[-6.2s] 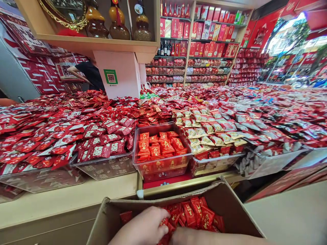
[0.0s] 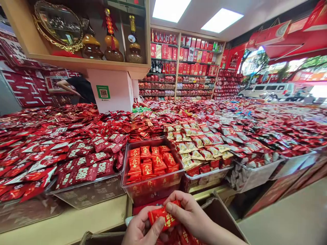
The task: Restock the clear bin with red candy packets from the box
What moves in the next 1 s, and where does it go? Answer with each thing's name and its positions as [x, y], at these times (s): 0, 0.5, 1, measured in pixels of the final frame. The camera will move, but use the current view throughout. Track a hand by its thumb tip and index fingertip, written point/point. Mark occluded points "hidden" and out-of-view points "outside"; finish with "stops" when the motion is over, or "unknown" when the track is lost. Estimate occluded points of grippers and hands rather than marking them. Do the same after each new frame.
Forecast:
small stack of red candy packets: [165, 216] [162, 214] [160, 210]
left hand: [165, 217]/[164, 211] [158, 209]/[157, 205] [156, 207]/[155, 205]
right hand: [167, 205]/[167, 209] [168, 208]/[170, 212] [168, 233]/[166, 206]

